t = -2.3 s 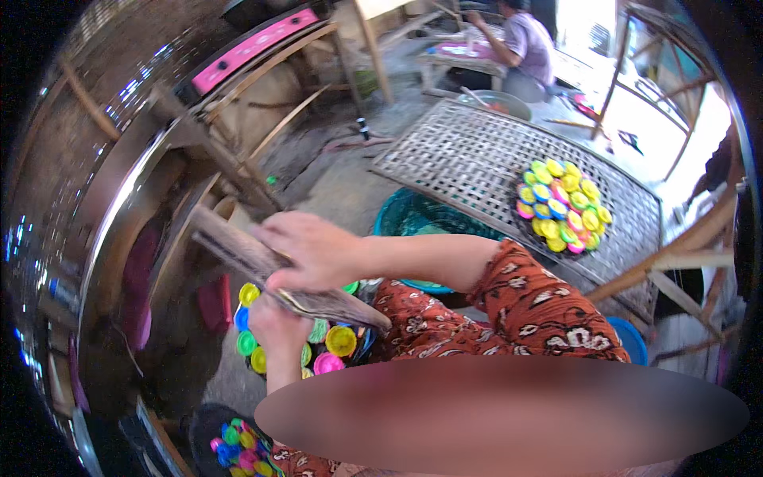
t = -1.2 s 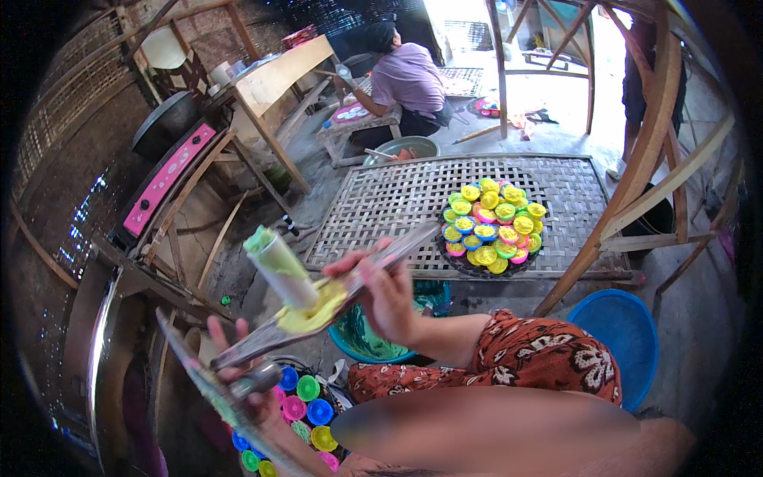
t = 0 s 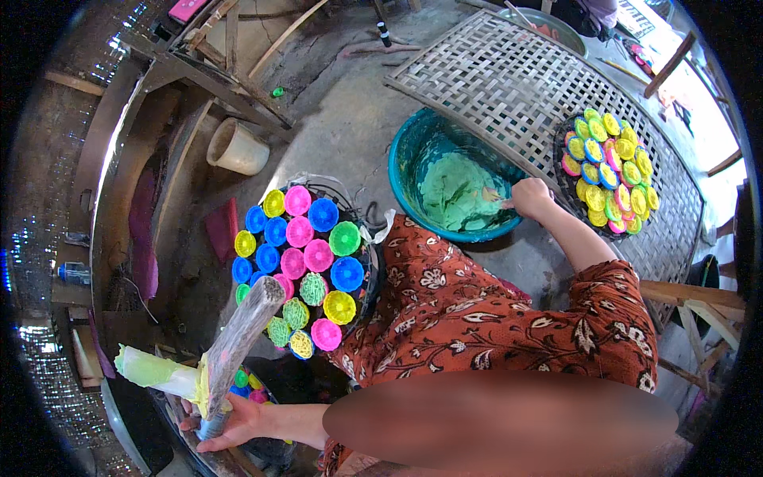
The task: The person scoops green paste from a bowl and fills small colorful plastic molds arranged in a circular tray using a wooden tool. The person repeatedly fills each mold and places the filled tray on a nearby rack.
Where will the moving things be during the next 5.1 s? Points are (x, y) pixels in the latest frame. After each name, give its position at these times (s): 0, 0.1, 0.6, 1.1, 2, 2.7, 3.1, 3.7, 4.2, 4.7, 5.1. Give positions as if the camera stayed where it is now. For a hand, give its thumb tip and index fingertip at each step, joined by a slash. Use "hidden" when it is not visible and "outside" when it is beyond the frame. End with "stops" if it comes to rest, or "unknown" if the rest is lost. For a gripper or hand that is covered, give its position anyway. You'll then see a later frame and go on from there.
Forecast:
wooden press handle with metal cylinder: (203, 432) (205, 427) (202, 399) (386, 201) (348, 194) (378, 186) (366, 187) (332, 188) (338, 191) (354, 205) (324, 196)
wooden press handle with white plunger: (212, 379) (215, 376) (245, 339) (298, 300) (398, 228) (405, 219) (409, 214) (384, 225) (391, 231) (397, 221) (383, 223)
wooden spatula coated in green paste: (496, 203) (494, 204) (482, 214) (481, 139) (399, 156) (403, 158) (381, 141) (381, 135) (401, 156) (408, 147) (426, 85)
left hand: (197, 446)/(179, 419) (199, 442)/(182, 414) (196, 424)/(180, 386) (392, 207)/(373, 186) (354, 187)/(350, 166) (389, 189)/(379, 164) (370, 189)/(355, 164) (337, 184)/(329, 168) (344, 189)/(341, 173) (371, 199)/(355, 175) (325, 178)/(317, 163)
right hand: (509, 210)/(522, 202) (505, 209)/(518, 205) (491, 220)/(508, 221) (549, 154)/(533, 180) (495, 133)/(496, 105) (403, 195)/(403, 185) (459, 115)/(450, 97) (457, 113)/(448, 94) (465, 143)/(467, 115) (396, 189)/(399, 163) (506, 95)/(499, 62)

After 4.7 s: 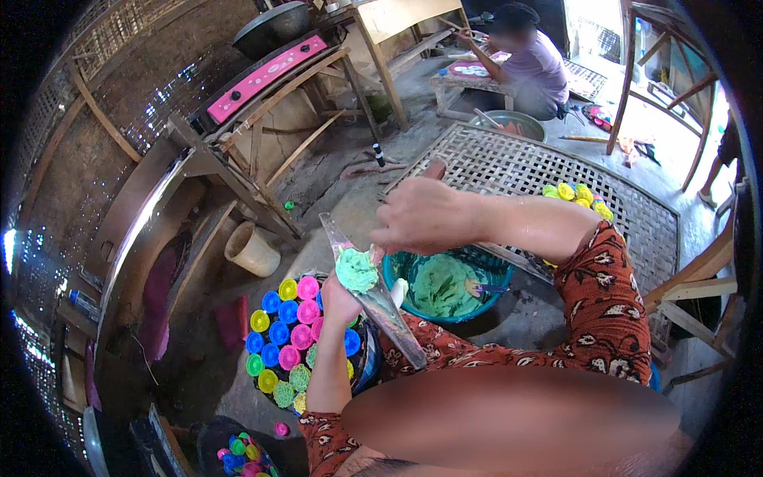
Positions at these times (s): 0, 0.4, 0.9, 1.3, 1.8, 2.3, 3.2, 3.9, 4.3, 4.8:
wooden press handle with metal cylinder: (362, 281) (339, 275) (380, 257) (361, 266) (353, 268) (288, 292) (293, 387) (300, 348) (285, 412) (311, 390)
wooden press handle with white plunger: (397, 293) (386, 295) (415, 271) (404, 287) (401, 300) (368, 311) (306, 328) (290, 349) (272, 377) (285, 355)
wooden spatula coated in green paste: (399, 221) (412, 177) (398, 217) (396, 250) (393, 249) (423, 232) hidden (435, 330) stops
left hand: (376, 275)/(363, 259) (340, 261)/(334, 249) (374, 256)/(364, 245) (355, 252)/(356, 248) (347, 251)/(354, 245) (318, 293)/(306, 276) (319, 397)/(297, 362) (314, 361)/(300, 353) (188, 419)/(147, 322) (217, 384)/(160, 332)
right hand: (393, 250)/(395, 233) (449, 176)/(441, 157) (436, 229)/(436, 218) (427, 255)/(423, 243) (426, 262)/(421, 251) (452, 248)/(454, 240) (319, 355)/(295, 282) (332, 381)/(265, 329) (354, 326)/(347, 386) (360, 286)/(369, 373)

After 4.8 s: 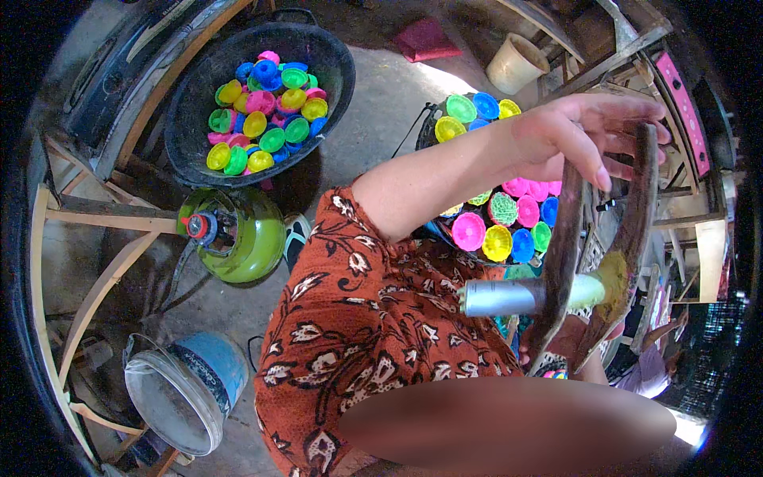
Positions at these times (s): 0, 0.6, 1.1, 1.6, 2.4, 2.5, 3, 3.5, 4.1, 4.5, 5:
wooden press handle with metal cylinder: (551, 291) (516, 237) (508, 215) (504, 222) (528, 221) (545, 228) (526, 234) (529, 236) (526, 240) (526, 229) (599, 214)
wooden press handle with white plunger: (613, 286) (560, 236) (549, 211) (540, 216) (569, 224) (583, 233) (554, 230) (551, 229) (548, 232) (551, 224) (624, 212)
left hand: (595, 184)/(660, 111) (483, 73)/(530, 87) (461, 51)/(501, 66) (456, 57)/(494, 74) (495, 16)/(549, 37) (530, 35)/(583, 59) (514, 87)/(537, 104) (514, 91)/(536, 108) (504, 87)/(532, 112) (502, 50)/(544, 78) (593, 208)/(597, 182)
right hand: (624, 328)/(527, 315) (593, 284)/(542, 275) (572, 267)/(534, 250) (561, 277)/(528, 257) (586, 279)/(538, 253) (600, 284)/(549, 268) (572, 276)/(539, 291) (567, 276)/(551, 287) (558, 279)/(547, 286) (568, 271)/(543, 274) (620, 236)/(620, 225)

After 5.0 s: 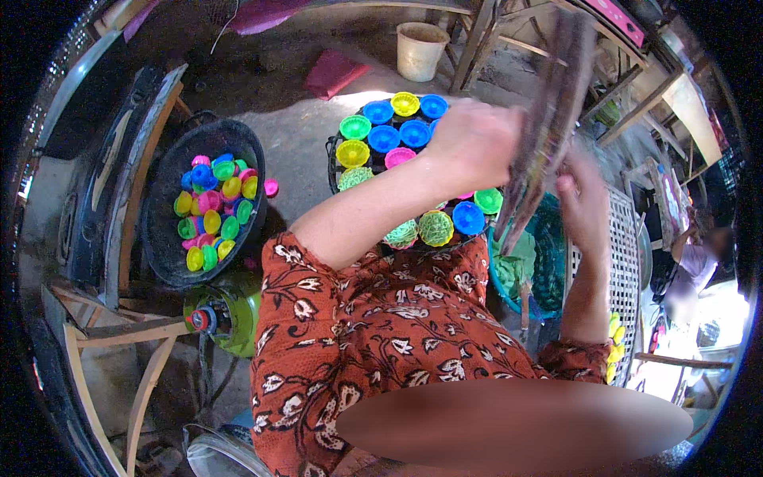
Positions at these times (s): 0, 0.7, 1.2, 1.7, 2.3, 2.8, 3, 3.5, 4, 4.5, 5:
wooden press handle with metal cylinder: (525, 161) (443, 193) (424, 137) (302, 106) (338, 125) (500, 193) (520, 212) (511, 195) (530, 208) (509, 184) (516, 165)
wooden press handle with white plunger: (551, 143) (625, 278) (522, 182) (405, 163) (444, 198) (501, 187) (517, 185) (508, 155) (518, 161) (507, 230) hidden
wooden spatula coated in green paste: (525, 301) (525, 301) (523, 291) (522, 285) (510, 285) (574, 242) (580, 236) (587, 230) (608, 227) (595, 231) (551, 211)
left hand: (517, 158)/(506, 132) (445, 217)/(461, 178) (441, 156)/(443, 118) (311, 121)/(323, 82) (379, 167)/(360, 110) (505, 201)/(509, 166) (528, 227)/(537, 198) (521, 201)/(526, 179) (533, 213)/(540, 182) (517, 193)/(523, 170) (522, 166)/(527, 152)
right hand: (553, 172)/(558, 157) (668, 262)/(690, 249) (508, 267)/(524, 254) (537, 301)/(536, 302) (511, 287)/(518, 294) (591, 284)/(580, 275) (611, 265)/(605, 254) (605, 251)/(608, 242) (629, 250)/(641, 257) (616, 256)/(620, 242) (565, 243)/(564, 239)

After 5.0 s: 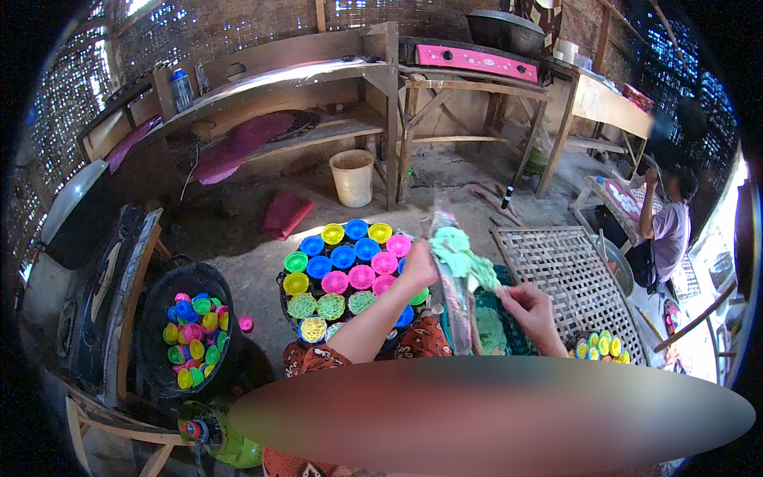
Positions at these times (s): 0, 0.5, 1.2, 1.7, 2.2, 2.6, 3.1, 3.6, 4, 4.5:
wooden press handle with metal cylinder: (449, 258) (440, 249) (368, 223) (318, 274) (328, 311) (352, 273) (400, 270) (388, 289) (419, 291) (409, 296)
wooden press handle with white plunger: hidden hidden (430, 283) (446, 301) (399, 284) (424, 254) (424, 267) (427, 263) (444, 262) (428, 275)
wooden spatula coated in green paste: (486, 279) (476, 282) (513, 303) hidden hidden hidden (497, 370) stops
left hand: (454, 256)/(455, 243) (443, 249)/(446, 244) (394, 225)/(390, 210) (339, 291)/(352, 238) (346, 324)/(335, 269) (355, 287)/(352, 258) (390, 282)/(381, 268) (308, 181)/(351, 152) (326, 201)/(375, 187) (321, 219)/(357, 207)
right hand: (506, 298)/(506, 295) (504, 298)/(510, 289) (523, 314)/(531, 308) (488, 281)/(418, 291) (421, 268)/(387, 274) (417, 282)/(438, 212) (405, 320)/(432, 227) (496, 287)/(437, 313) (492, 263)/(465, 311) (464, 277)/(455, 307)

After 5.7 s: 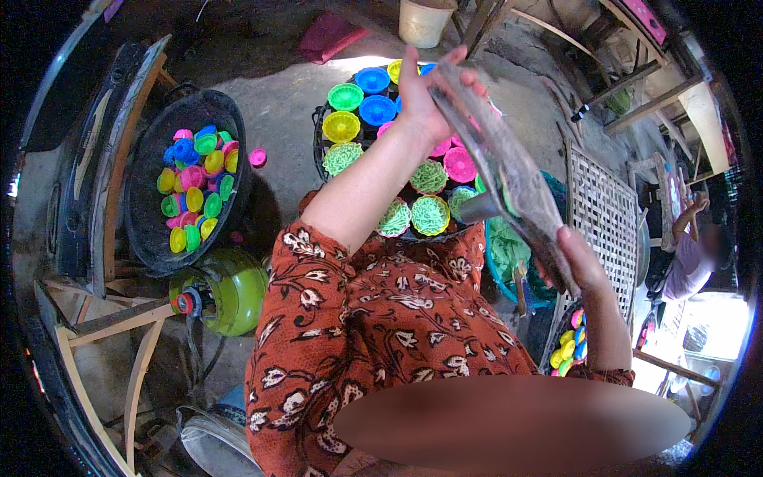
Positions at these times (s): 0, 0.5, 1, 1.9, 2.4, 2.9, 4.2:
wooden press handle with metal cylinder: (492, 197) (487, 155) (471, 146) (481, 142) (512, 138) (537, 185) (487, 175)
wooden press handle with white plunger: (521, 181) (513, 142) (491, 130) (506, 134) (537, 140) (567, 191) (617, 225)
left hand: (406, 46)/(464, 50) (398, 27)/(450, 21) (378, 32)/(424, 30) (461, 96)/(464, 121) (452, 177)/(444, 141) (514, 176)/(512, 164) (513, 230)/(537, 178)
right hand: (563, 227)/(535, 241) (551, 164)/(536, 197) (527, 158)/(522, 185) (534, 170)/(518, 187) (555, 183)/(531, 189) (562, 169)/(590, 145) (647, 300)/(646, 279)

